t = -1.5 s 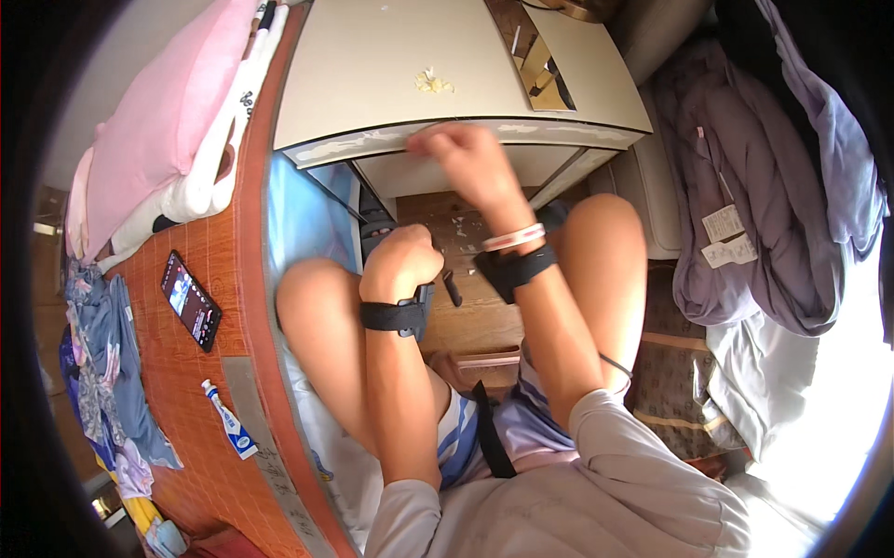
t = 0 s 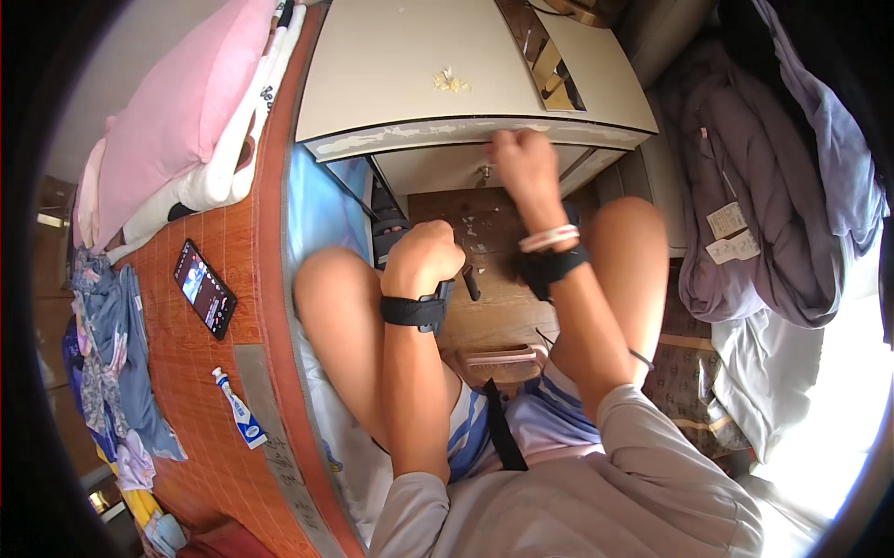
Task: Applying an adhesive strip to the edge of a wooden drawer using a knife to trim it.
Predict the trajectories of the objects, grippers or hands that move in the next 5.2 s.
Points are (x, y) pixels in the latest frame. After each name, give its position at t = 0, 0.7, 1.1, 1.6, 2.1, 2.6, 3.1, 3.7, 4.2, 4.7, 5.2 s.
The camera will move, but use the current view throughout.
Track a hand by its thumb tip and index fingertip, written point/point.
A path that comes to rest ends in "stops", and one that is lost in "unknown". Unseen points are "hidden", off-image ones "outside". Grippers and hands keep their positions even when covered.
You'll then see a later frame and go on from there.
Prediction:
black-handled knife: (468, 278) (467, 280) (467, 184) (356, 96) stops
mirror strip with plain gray back: (542, 53) (542, 53) (542, 53) (542, 53) (547, 25) (568, 30) (541, 37) (540, 33) (537, 36) (536, 33) (540, 49)
left hand: (450, 247)/(442, 260) (452, 251)/(442, 264) (412, 181)/(427, 190) (314, 138)/(338, 138) (338, 127)/(383, 162) (394, 130)/(435, 169) (419, 127)/(455, 162) (192, 329)/(170, 282) (346, 206)/(352, 172) (474, 201)/(465, 188) (471, 206)/(466, 191)
right hand: (511, 135)/(511, 151) (482, 134)/(465, 138) (617, 121)/(616, 132) (533, 123)/(545, 84) (557, 130)/(562, 110) (581, 121)/(590, 113) (577, 138)/(584, 128) (564, 120)/(574, 122) (555, 121)/(578, 104) (576, 116)/(596, 105) (611, 146)/(634, 117)

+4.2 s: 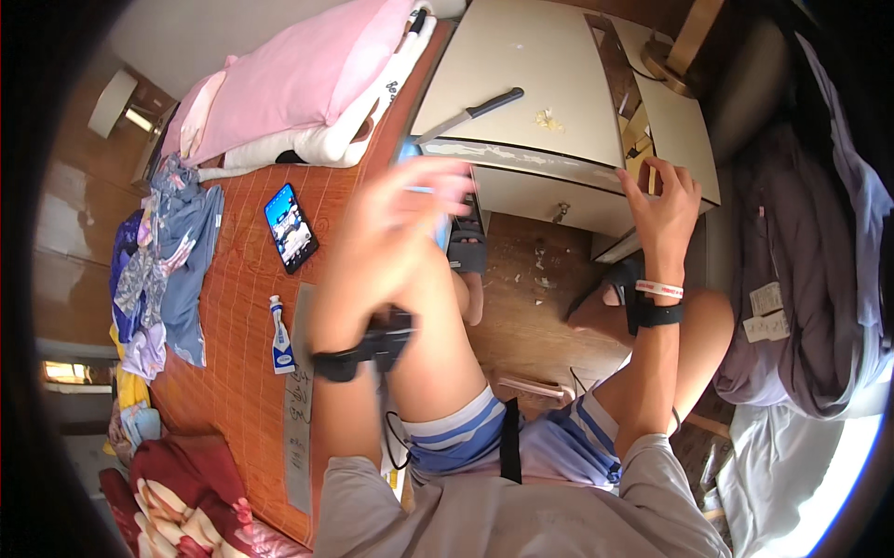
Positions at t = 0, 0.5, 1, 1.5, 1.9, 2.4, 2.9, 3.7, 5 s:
long mirror strip with writing on its gray back: (298, 405) (298, 405) (298, 405) (298, 405) (298, 405) (298, 405) (298, 405) (298, 405) (321, 409)
mirror strip with plain gray back: (627, 98) (625, 95) (627, 110) (637, 127) (647, 128) (636, 117) (634, 114) (619, 113) (619, 113)
left hand: (447, 190)/(457, 169) (547, 227)/(543, 216) (544, 232)/(543, 219) (557, 256)/(548, 246) (565, 300)/(549, 295) (561, 296)/(545, 292) (559, 296)/(544, 294) (554, 292)/(553, 289) (329, 495)/(317, 473)
right hand: (630, 176)/(653, 165) (648, 175)/(667, 169) (673, 208)/(699, 186) (670, 197)/(682, 225) (690, 183)/(678, 210) (695, 192)/(692, 222) (677, 199)/(679, 220) (672, 157)/(670, 165) (712, 159)/(703, 172)

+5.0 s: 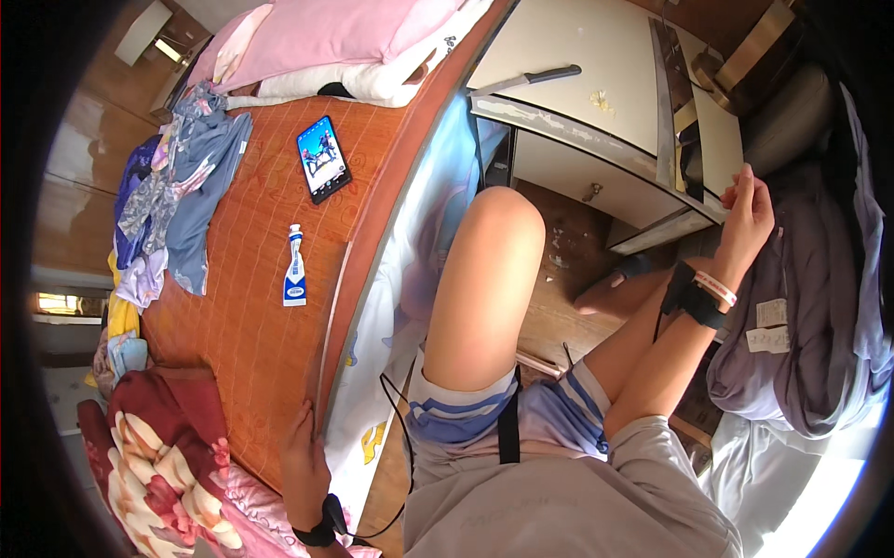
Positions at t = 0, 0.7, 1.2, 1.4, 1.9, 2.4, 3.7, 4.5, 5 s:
long mirror strip with writing on its gray back: (330, 349) (492, 257) (633, 209) (633, 190) (588, 203) (585, 214) (572, 218) (548, 189) (544, 190)
left hand: (318, 444)/(309, 420) (378, 362)/(383, 350) (603, 191)/(609, 186) (589, 165)/(585, 161) (585, 191)/(586, 189) (583, 201)/(583, 200) (566, 202)/(566, 202) (532, 171)/(534, 169) (535, 173)/(532, 167)
right hand: (745, 170)/(734, 180) (651, 208)/(622, 216) (748, 224)/(737, 233) (734, 212)/(725, 222) (670, 202)/(697, 168) (673, 196)/(676, 168) (685, 193)/(690, 192) (625, 226)/(642, 227) (620, 230)/(626, 224)

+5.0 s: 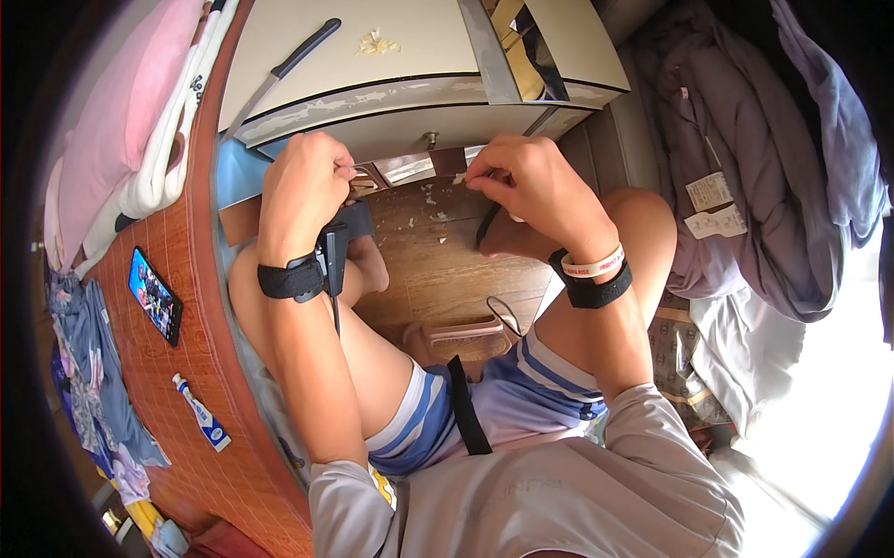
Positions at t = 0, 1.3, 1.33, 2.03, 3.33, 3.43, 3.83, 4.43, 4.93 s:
long mirror strip with writing on its gray back: (369, 179) (334, 140) (356, 142) (327, 146) (412, 191) (414, 194) (394, 181) (370, 191) (399, 177)
small scrap of dried adhesive: (458, 179) (635, 434) (635, 434) hidden hidden hidden hidden hidden hidden
left hand: (345, 170)/(339, 164) (323, 134)/(318, 129) (333, 134)/(327, 129) (285, 123)/(291, 126) (387, 176)/(392, 174) (377, 172)/(380, 169) (361, 168)/(368, 162) (348, 188)/(352, 190) (374, 168)/(372, 171)
right hand: (474, 184)/(479, 172) (638, 451)/(635, 457) (619, 452)/(617, 459) (535, 419)/(526, 428) (611, 404)/(618, 406) (636, 399)/(638, 402) (597, 297)/(637, 300) (515, 135)/(542, 66) (535, 112)/(556, 71)

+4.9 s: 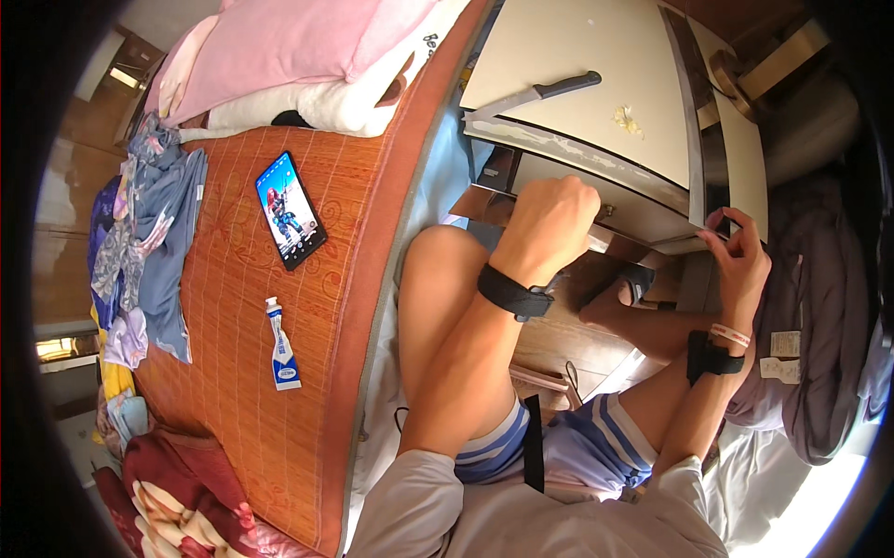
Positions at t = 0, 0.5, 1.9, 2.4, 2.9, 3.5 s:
long mirror strip with writing on its gray back: (594, 237) (625, 228) (647, 195) (644, 214) (642, 196) (647, 185)
left hand: (577, 219)/(573, 220) (603, 214)/(606, 206) (611, 177)/(612, 166) (603, 192)/(602, 181) (624, 186)/(624, 177) (607, 168)/(611, 159)
right hand: (704, 235)/(731, 211) (748, 274)/(779, 260) (750, 247)/(780, 236) (755, 256)/(770, 249) (750, 249)/(751, 247) (748, 248)/(749, 243)

